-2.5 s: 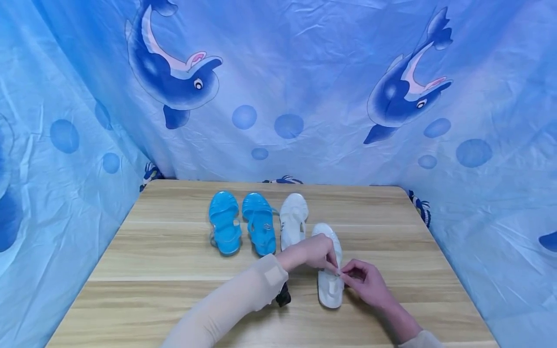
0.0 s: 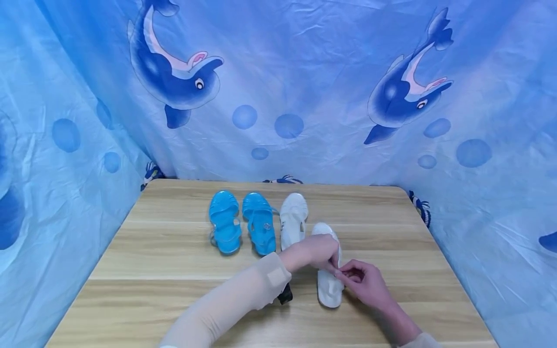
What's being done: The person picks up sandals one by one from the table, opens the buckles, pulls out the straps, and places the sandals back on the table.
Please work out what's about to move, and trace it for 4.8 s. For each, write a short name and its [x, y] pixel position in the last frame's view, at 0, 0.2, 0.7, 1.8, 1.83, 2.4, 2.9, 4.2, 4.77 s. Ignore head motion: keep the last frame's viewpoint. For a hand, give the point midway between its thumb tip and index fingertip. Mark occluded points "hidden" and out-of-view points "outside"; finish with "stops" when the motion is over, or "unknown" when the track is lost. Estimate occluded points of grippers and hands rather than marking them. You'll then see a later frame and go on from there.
left hand: [332, 277] [332, 276] [333, 275] [334, 270] [333, 270] [323, 259] [358, 251] [331, 276] [331, 274]
right hand: [334, 277] [334, 277] [332, 276] [338, 279] [338, 279] [339, 280] [366, 276] [335, 277] [335, 275]

